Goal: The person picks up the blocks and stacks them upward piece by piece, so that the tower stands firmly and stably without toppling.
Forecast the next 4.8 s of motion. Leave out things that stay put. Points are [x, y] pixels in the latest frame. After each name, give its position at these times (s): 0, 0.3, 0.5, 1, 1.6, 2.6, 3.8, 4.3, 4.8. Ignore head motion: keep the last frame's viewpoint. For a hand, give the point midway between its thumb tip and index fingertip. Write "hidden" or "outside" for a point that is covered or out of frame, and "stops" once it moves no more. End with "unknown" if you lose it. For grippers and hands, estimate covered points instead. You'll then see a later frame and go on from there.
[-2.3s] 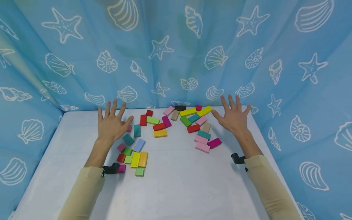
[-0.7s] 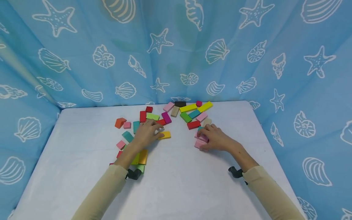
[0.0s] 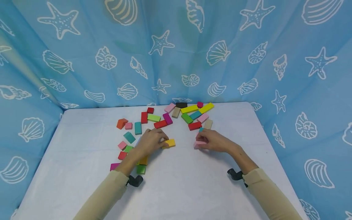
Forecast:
pink block: [199, 145] [196, 143] [193, 143] [178, 143] stops
left hand: [172, 142] [174, 143] [176, 139] [175, 138] [174, 138] [174, 138] [169, 127] [165, 123] [166, 125]
right hand: [199, 143] [197, 142] [194, 139] [182, 138] [179, 135] [179, 136] [187, 128] [200, 135] [199, 135]

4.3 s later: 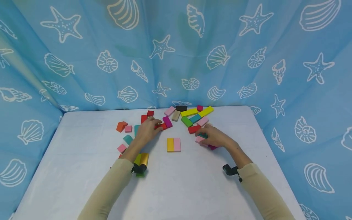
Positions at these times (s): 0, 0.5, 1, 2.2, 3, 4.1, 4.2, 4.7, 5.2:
red block: [162, 127] [162, 128] [161, 129] [164, 145] stops
pink block: [201, 141] [201, 141] [200, 141] [184, 144] stops
red block: [194, 129] [194, 129] [194, 129] [194, 129] [194, 129] [190, 130] [187, 130] [173, 133] [168, 135]
left hand: [165, 126] [166, 128] [167, 128] [169, 140] stops
right hand: [199, 138] [199, 138] [198, 140] [185, 138] [185, 137] [193, 129] [191, 128] [177, 129] [173, 131]

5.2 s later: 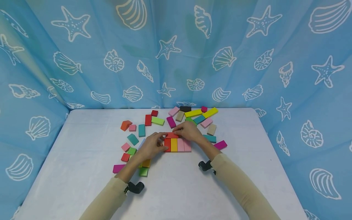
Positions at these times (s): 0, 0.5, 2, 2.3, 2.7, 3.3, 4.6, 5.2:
green block: [190, 120] [190, 120] [190, 122] [189, 122] [188, 125] [186, 130] [183, 136] [184, 135]
right hand: [177, 131] [176, 132] [193, 121] [192, 122] [190, 123] [188, 127] [186, 133] [204, 133]

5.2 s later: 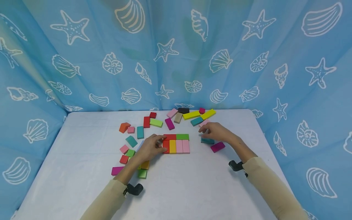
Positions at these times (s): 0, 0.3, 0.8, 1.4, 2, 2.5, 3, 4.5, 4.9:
teal block: [207, 141] [207, 140] [207, 141] [184, 152] [171, 158] stops
tan wooden block: [210, 130] [210, 130] [210, 130] [210, 130] [210, 130] [210, 130] [210, 130] [213, 135] [189, 152]
right hand: [202, 134] [207, 138] [208, 140] [187, 149] [176, 155] [175, 153] [174, 152] [213, 133] [194, 148]

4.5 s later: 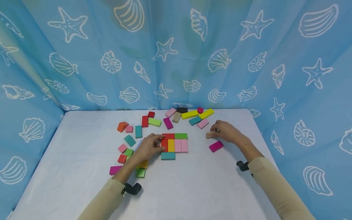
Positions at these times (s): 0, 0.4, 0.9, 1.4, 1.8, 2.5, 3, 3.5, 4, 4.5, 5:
tan wooden block: [211, 134] [188, 151] [182, 156] stops
pink block: [203, 123] [203, 123] [203, 123] [203, 123] [203, 123] [205, 126] [191, 135] [175, 144] [170, 144] stops
right hand: [212, 133] [192, 147] [187, 153] [187, 152] [189, 140] [206, 126] [192, 132] [177, 139] [173, 138] stops

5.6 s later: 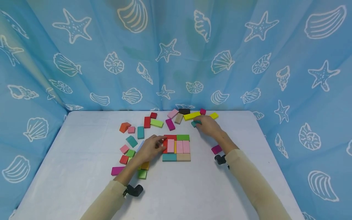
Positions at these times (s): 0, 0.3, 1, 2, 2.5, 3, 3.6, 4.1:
teal block: [195, 123] [197, 124] [185, 140] [184, 145] stops
long yellow block: [214, 116] [214, 116] [214, 116] [214, 116] [214, 116] [214, 116] [208, 118] [190, 125]
right hand: [195, 123] [199, 125] [188, 133] [186, 139] [186, 139] [201, 123] [215, 120] [198, 128]

